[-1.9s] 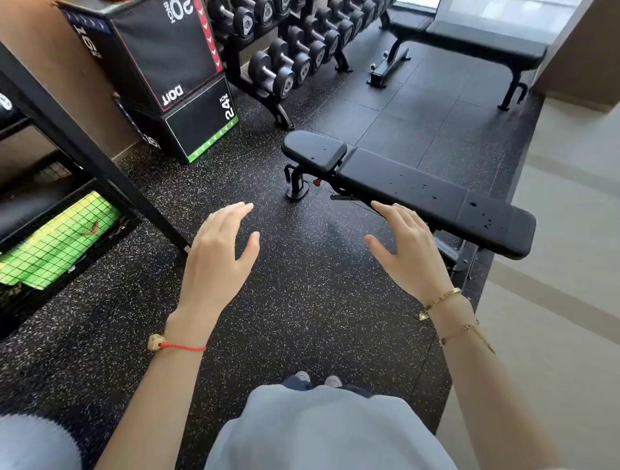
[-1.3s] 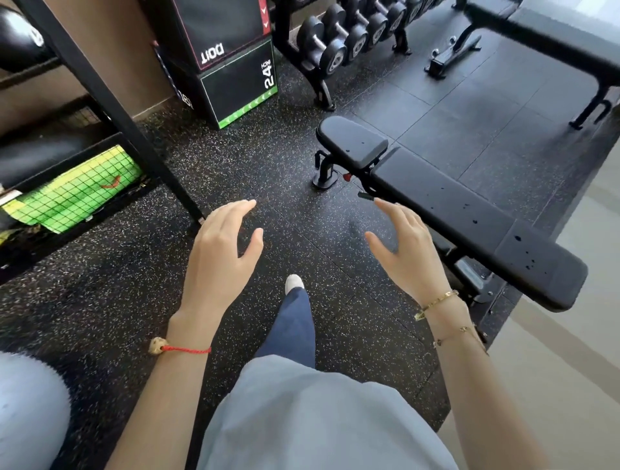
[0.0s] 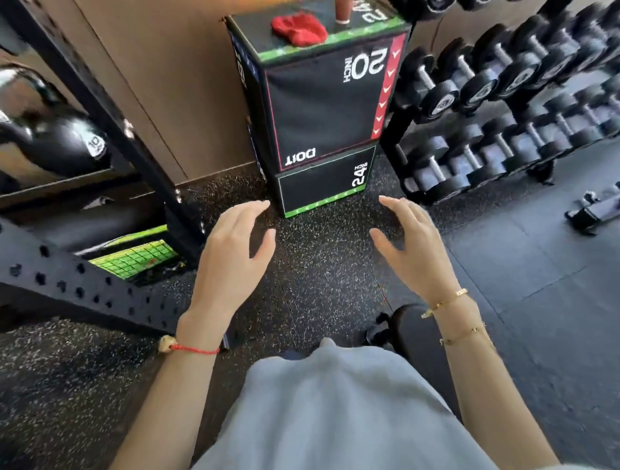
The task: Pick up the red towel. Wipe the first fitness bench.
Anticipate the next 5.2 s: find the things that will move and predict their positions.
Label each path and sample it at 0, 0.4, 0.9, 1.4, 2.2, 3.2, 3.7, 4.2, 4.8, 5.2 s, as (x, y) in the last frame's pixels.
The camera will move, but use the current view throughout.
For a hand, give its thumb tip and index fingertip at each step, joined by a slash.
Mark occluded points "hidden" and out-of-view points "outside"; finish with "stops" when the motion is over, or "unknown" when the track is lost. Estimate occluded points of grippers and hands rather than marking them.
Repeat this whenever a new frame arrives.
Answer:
red towel: (300, 29) (300, 29) (300, 29) (300, 29) (296, 28) (316, 38) (321, 73) (322, 144) (350, 280) (420, 324)
left hand: (269, 230)/(266, 202) (265, 139)/(261, 122) (253, 41)/(251, 28) (264, 24)/(261, 15) (276, 43)/(272, 37) (283, 43)/(287, 37) (300, 54)/(309, 53) (319, 106)/(329, 108) (347, 210)/(359, 213) (411, 250)/(424, 252)
right hand: (375, 231)/(382, 200) (344, 137)/(347, 117) (310, 41)/(312, 26) (309, 20)/(310, 9) (304, 29)/(306, 24) (320, 37)/(326, 34) (326, 76)/(332, 70) (325, 147)/(332, 147) (352, 282)/(362, 292) (422, 327)/(433, 340)

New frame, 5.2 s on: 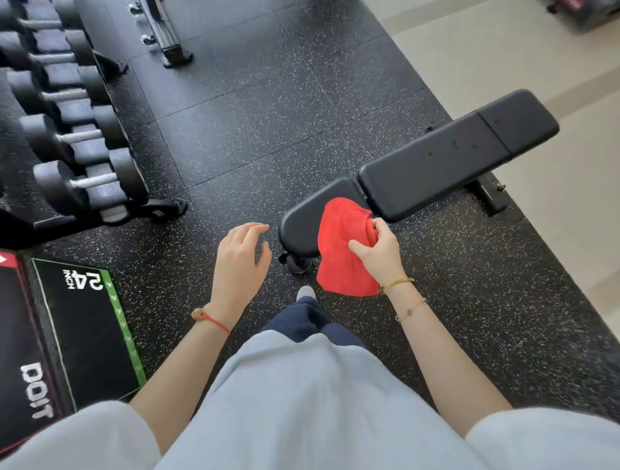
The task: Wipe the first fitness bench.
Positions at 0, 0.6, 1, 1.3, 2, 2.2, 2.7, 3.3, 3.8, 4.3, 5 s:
red towel: (346, 246) (342, 213) (335, 217) (339, 219) (337, 222) (348, 210) (347, 215) (336, 214) (343, 220) (351, 228) (348, 210)
left hand: (262, 246)/(264, 230) (298, 224)/(297, 214) (300, 229)/(297, 219) (301, 228)/(297, 221) (301, 230)/(300, 221) (301, 230)/(300, 221) (300, 230)/(299, 222) (293, 234)/(289, 224) (293, 234)/(290, 226) (303, 231)/(299, 224) (304, 231)/(302, 223)
right hand: (349, 245)/(363, 237) (342, 212)/(351, 204) (338, 215)/(341, 202) (323, 226)/(318, 209) (324, 228)/(318, 214) (336, 213)/(331, 198) (337, 217)/(329, 204) (323, 216)/(317, 202) (332, 223)/(325, 209) (341, 232)/(332, 217) (337, 210)/(331, 197)

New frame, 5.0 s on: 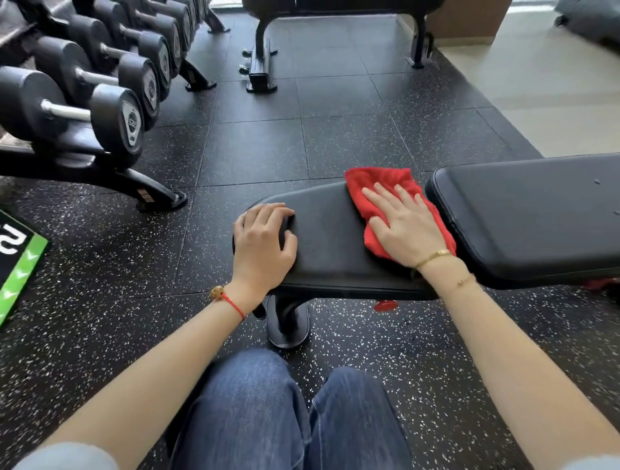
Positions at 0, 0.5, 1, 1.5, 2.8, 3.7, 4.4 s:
red towel: (397, 212) (378, 229) (357, 233) (374, 201) (486, 218) (523, 222) (557, 210)
left hand: (286, 233)/(290, 216) (285, 233)/(289, 216) (286, 233)/(290, 217) (285, 231)/(291, 216) (413, 225)/(414, 205) (439, 224)/(432, 211) (441, 230)/(433, 216)
right hand: (372, 218)/(366, 189) (353, 243)/(342, 210) (332, 249)/(319, 215) (343, 205)/(339, 178) (464, 215)/(467, 186) (499, 229)/(487, 198) (534, 216)/(519, 187)

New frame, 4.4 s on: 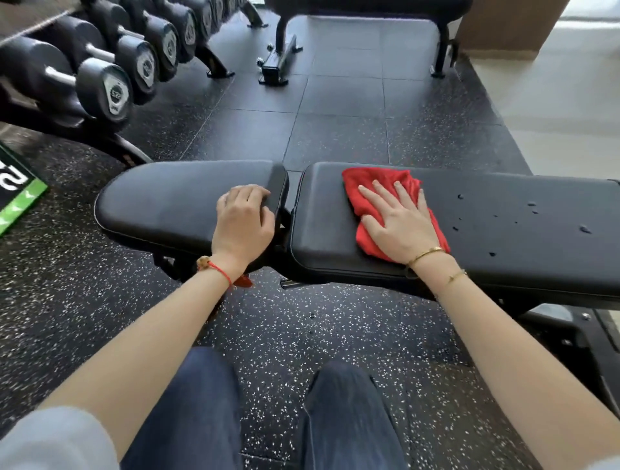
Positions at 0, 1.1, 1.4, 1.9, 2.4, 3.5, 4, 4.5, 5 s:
red towel: (393, 213) (368, 221) (393, 187) (404, 204) (359, 223) (419, 203) (489, 198) (466, 215) (427, 229)
left hand: (264, 211)/(267, 198) (262, 210)/(267, 200) (264, 210)/(267, 201) (263, 211)/(267, 201) (261, 213)/(265, 202) (340, 218)/(341, 209) stops
right hand: (366, 214)/(364, 185) (343, 232)/(333, 200) (364, 184)/(366, 159) (377, 205)/(374, 177) (335, 233)/(324, 200) (389, 205)/(389, 176) (460, 194)/(464, 171) (442, 216)/(437, 187) (400, 231)/(393, 199)

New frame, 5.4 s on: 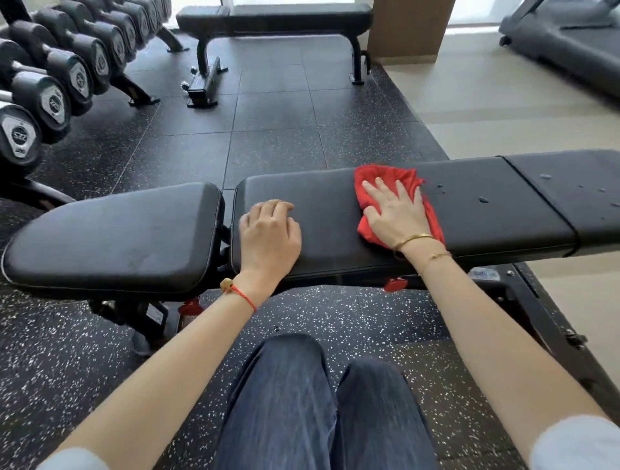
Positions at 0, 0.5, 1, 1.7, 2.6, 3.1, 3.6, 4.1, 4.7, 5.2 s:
red towel: (396, 204) (427, 200) (471, 216) (496, 193) (469, 182) (450, 176) (470, 180) (458, 213) (515, 203) (459, 183)
left hand: (286, 220)/(289, 208) (357, 215)/(358, 199) (379, 217)/(370, 199) (378, 216)/(372, 200) (385, 216)/(376, 200) (382, 217)/(373, 198) stops
right hand: (367, 207)/(365, 181) (403, 197)/(405, 175) (451, 216)/(450, 187) (474, 197)/(465, 172) (447, 185)/(435, 163) (429, 177)/(417, 157) (453, 186)/(440, 163) (442, 226)/(421, 199) (492, 211)/(479, 184) (440, 187)/(427, 166)

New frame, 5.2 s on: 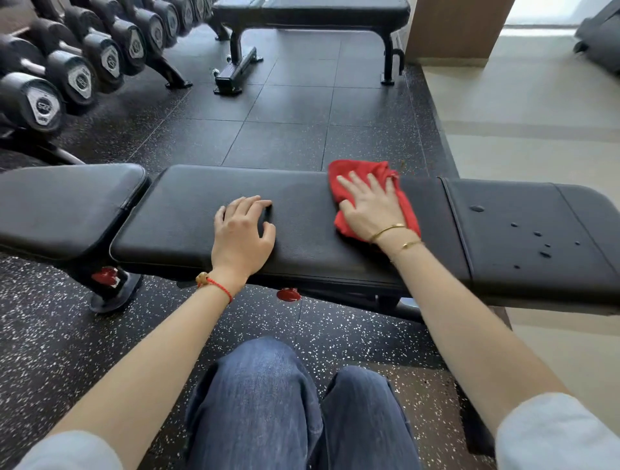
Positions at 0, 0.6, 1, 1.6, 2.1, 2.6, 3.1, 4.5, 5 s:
red towel: (370, 200) (464, 234) (472, 244) (480, 233) (508, 220) (492, 224) (509, 207) (559, 215) (596, 218)
left hand: (265, 223)/(267, 204) (306, 215)/(304, 197) (379, 229)/(379, 210) (379, 230)/(381, 211) (378, 230)/(377, 212) (452, 225)/(449, 205) (446, 225)/(448, 208) (442, 228)/(440, 216) (435, 228)/(433, 213)
right hand: (344, 202)/(341, 177) (438, 233)/(437, 205) (447, 243)/(443, 212) (454, 233)/(449, 204) (477, 213)/(480, 187) (467, 220)/(467, 192) (486, 200)/(482, 175) (531, 214)/(518, 188) (569, 214)/(560, 189)

